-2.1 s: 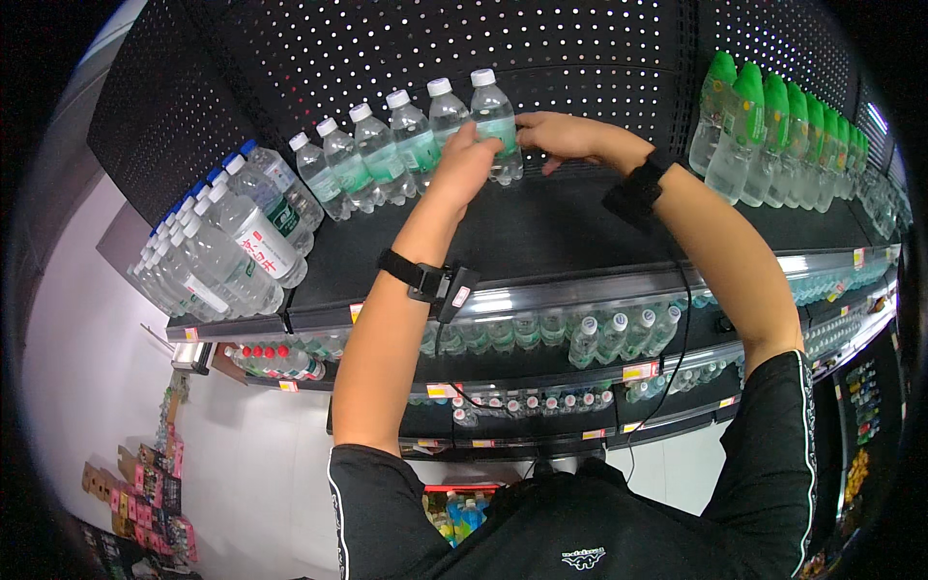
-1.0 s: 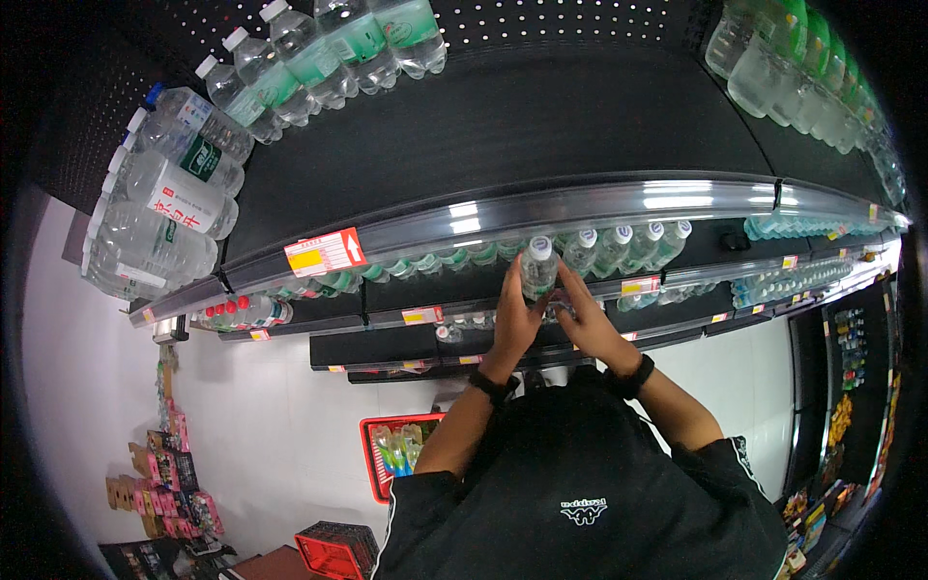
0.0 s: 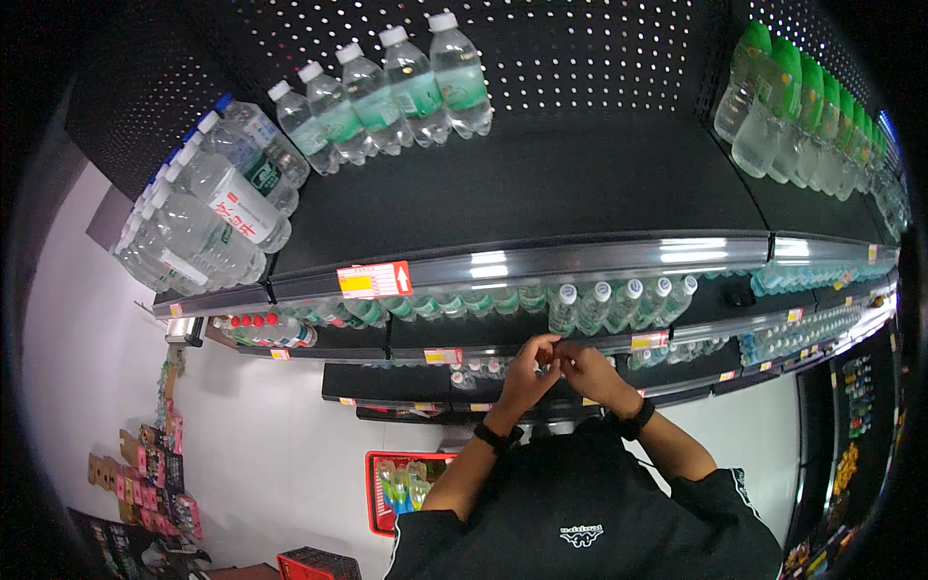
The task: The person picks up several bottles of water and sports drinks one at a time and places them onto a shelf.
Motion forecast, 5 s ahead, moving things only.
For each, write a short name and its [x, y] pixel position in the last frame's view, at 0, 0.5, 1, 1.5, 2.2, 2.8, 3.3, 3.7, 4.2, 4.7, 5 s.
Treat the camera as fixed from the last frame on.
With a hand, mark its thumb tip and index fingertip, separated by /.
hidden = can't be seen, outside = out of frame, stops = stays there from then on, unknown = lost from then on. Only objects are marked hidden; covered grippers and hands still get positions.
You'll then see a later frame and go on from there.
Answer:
small green-label water bottle: [460, 80] [460, 80] [460, 71] [571, 276] [532, 322] [538, 311] stops
small green-label water bottle: [415, 88] [415, 88] [415, 88] [415, 88] [415, 88] [415, 88] [415, 88] [425, 84] [395, 35] [497, 356] [501, 333]
left hand: [559, 360]/[556, 336] [445, 248]/[455, 217] [474, 93]/[454, 88] [539, 349]/[488, 302] [543, 337]/[521, 309] [534, 349]/[533, 338] [419, 219]/[424, 185] [420, 93]/[405, 88] [435, 76]/[350, 26] [521, 389]/[467, 353] [514, 354]/[484, 330]
right hand: [561, 363]/[555, 355] [559, 222]/[554, 235] [473, 91]/[472, 68] [589, 395]/[586, 284] [550, 361]/[552, 314] [554, 390]/[546, 365] [498, 255]/[482, 232] [444, 99]/[454, 82] [480, 111]/[449, 22] [546, 412]/[529, 358] [536, 376]/[522, 334]

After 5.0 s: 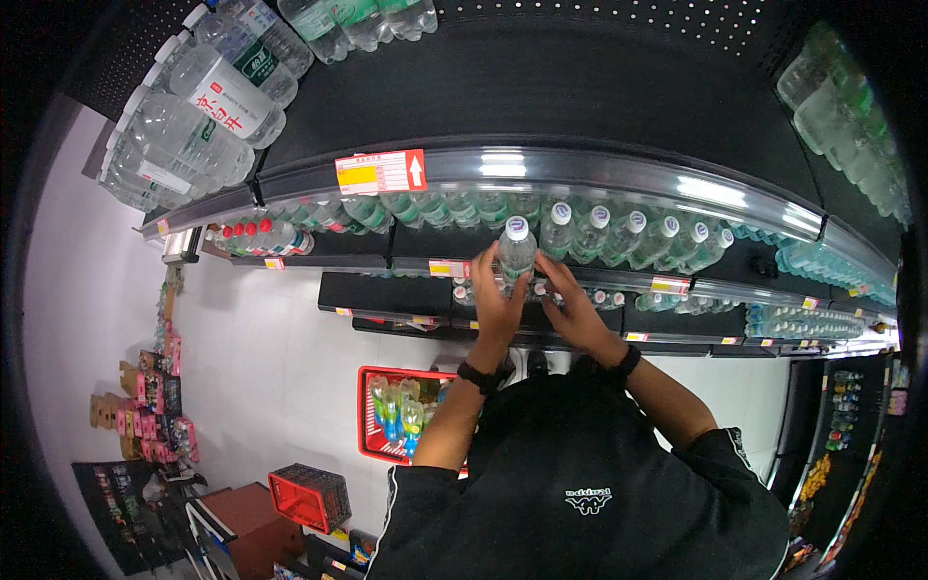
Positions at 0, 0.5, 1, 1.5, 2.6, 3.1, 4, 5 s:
small green-label water bottle: [516, 249] [520, 227] stops
small green-label water bottle: [407, 13] [407, 13] [407, 13] [407, 13] outside outside [485, 241] [488, 228]
left hand: [527, 274]/[497, 244] [533, 242]/[503, 217] [473, 312]/[482, 309] [527, 337]/[526, 335] outside unknown
right hand: [548, 302]/[539, 254] [537, 289]/[535, 246] [530, 341]/[520, 336] [527, 357]/[529, 366] outside unknown

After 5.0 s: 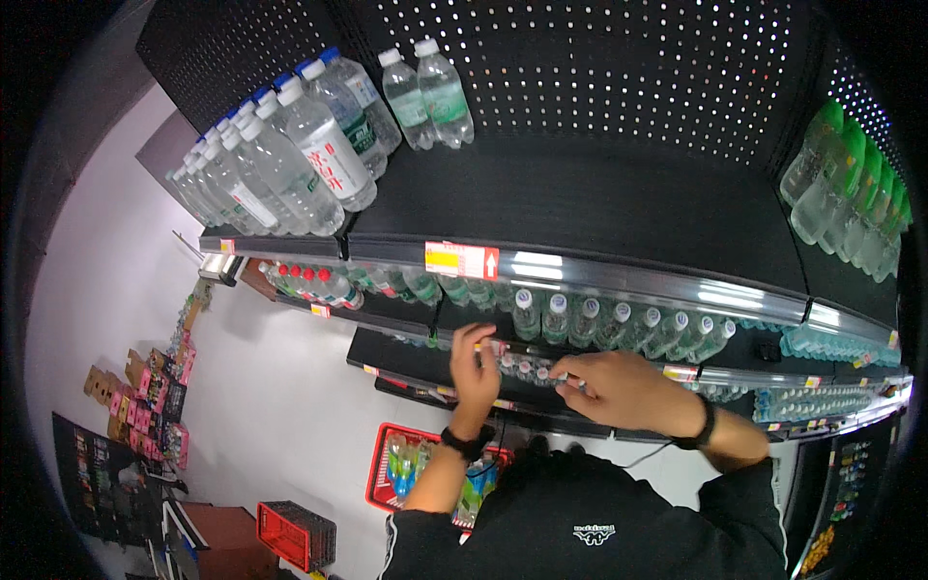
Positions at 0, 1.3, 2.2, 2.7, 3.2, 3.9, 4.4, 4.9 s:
small green-label water bottle: [445, 97] [399, 142] [493, 332] [490, 307] stops
small green-label water bottle: [407, 103] [407, 103] [407, 103] [407, 103] [407, 103] [405, 102] [381, 95] [493, 354]
left hand: [488, 339]/[489, 326] [444, 203]/[376, 172] [506, 349]/[485, 332] [502, 323]/[482, 309] [449, 290]/[446, 259] [411, 117]/[383, 112] [398, 138]/[327, 110] [507, 371]/[471, 340]
right hand: [566, 393]/[563, 381] [532, 267]/[474, 152] [528, 381]/[518, 349] [546, 406]/[541, 406] [593, 429]/[563, 417] [430, 110]/[439, 108] [477, 197]/[430, 84] [523, 400]/[518, 347]

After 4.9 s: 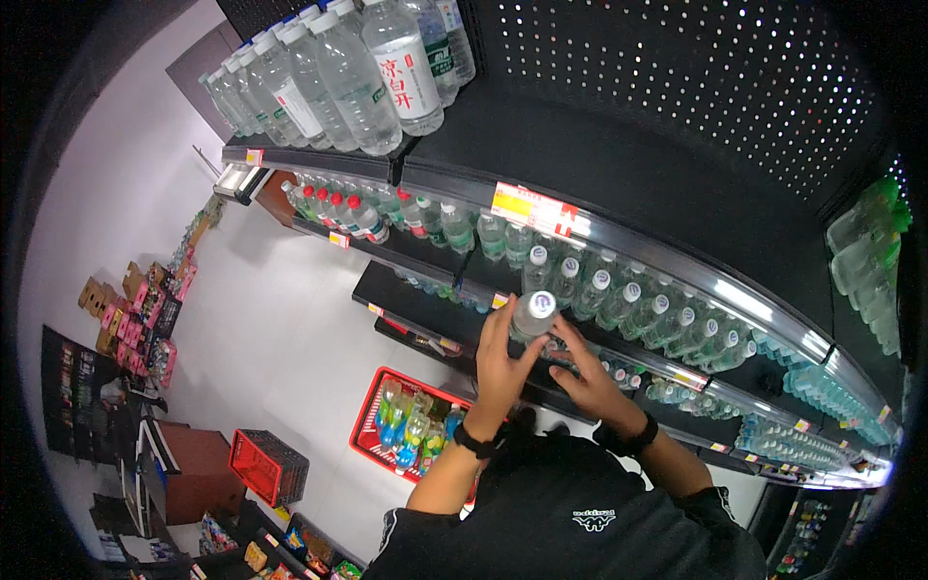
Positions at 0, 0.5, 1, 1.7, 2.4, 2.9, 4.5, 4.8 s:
small green-label water bottle: [532, 318] [503, 266] [517, 270] stops
blue and green label drink bottle: hidden hidden hidden hidden hidden hidden [639, 407] [823, 337]
left hand: [542, 338]/[514, 298] [507, 278]/[482, 259] [495, 325]/[493, 305] [484, 520]/[485, 522] [466, 466]/[453, 459] [457, 535]/[456, 530] [606, 451]/[596, 392] [760, 399]/[772, 330]
right hand: [552, 372]/[559, 316] [591, 401]/[585, 384] [602, 422]/[598, 415] [542, 447]/[540, 446] [497, 460]/[498, 459] [525, 457]/[527, 458] [606, 455]/[609, 408] [767, 409]/[789, 349]

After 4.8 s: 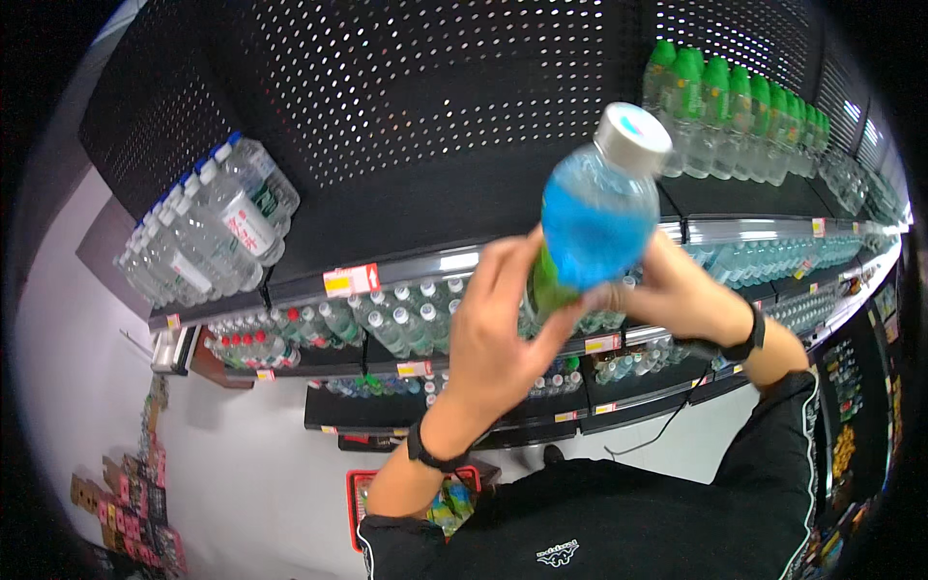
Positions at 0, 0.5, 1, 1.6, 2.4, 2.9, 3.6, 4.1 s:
blue and green label drink bottle: [594, 217] [600, 89] [596, 90] [615, 96] stops
blue and green label drink bottle: hidden hidden hidden hidden hidden [415, 522] [413, 527] [431, 457]
left hand: [581, 307]/[545, 250] [611, 127]/[592, 102] [603, 117]/[587, 103] [602, 99]/[588, 73] [463, 498]/[461, 492] [423, 526]/[426, 520] [421, 521]/[427, 513] [449, 455]/[437, 454]
right hand: [588, 309]/[573, 251] [601, 121]/[603, 98] [594, 109]/[605, 94] [655, 170]/[634, 138] [491, 492]/[495, 493] [430, 511]/[432, 506] [428, 509]/[414, 508] [456, 462]/[445, 444]

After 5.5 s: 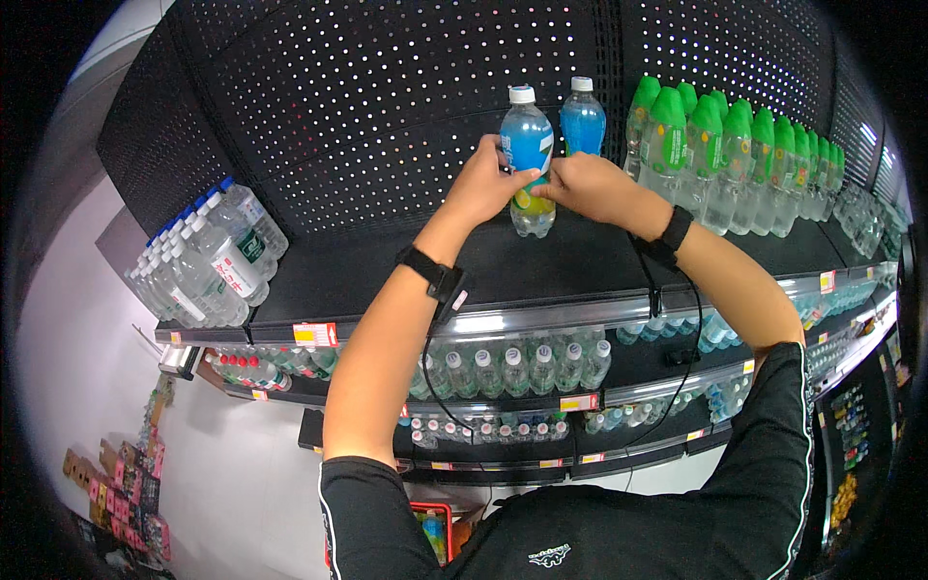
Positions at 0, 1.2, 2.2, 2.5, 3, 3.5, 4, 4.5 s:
blue and green label drink bottle: [528, 159] [551, 144] stops
blue and green label drink bottle: hidden [396, 546] [396, 546] [403, 547] [402, 539] [413, 533] [458, 410] [491, 193]
left hand: [535, 172]/[506, 149] outside [294, 579]/[299, 566] [411, 559]/[398, 561] [412, 553]/[398, 556] [409, 553]/[395, 528] [414, 475]/[403, 419] [506, 241]/[470, 201]
right hand: [539, 192]/[564, 186] [540, 488]/[540, 487] [465, 530]/[466, 526] [464, 540]/[467, 536] [435, 507]/[438, 505] [448, 542]/[425, 518] [459, 492]/[438, 391] [486, 228]/[501, 199]

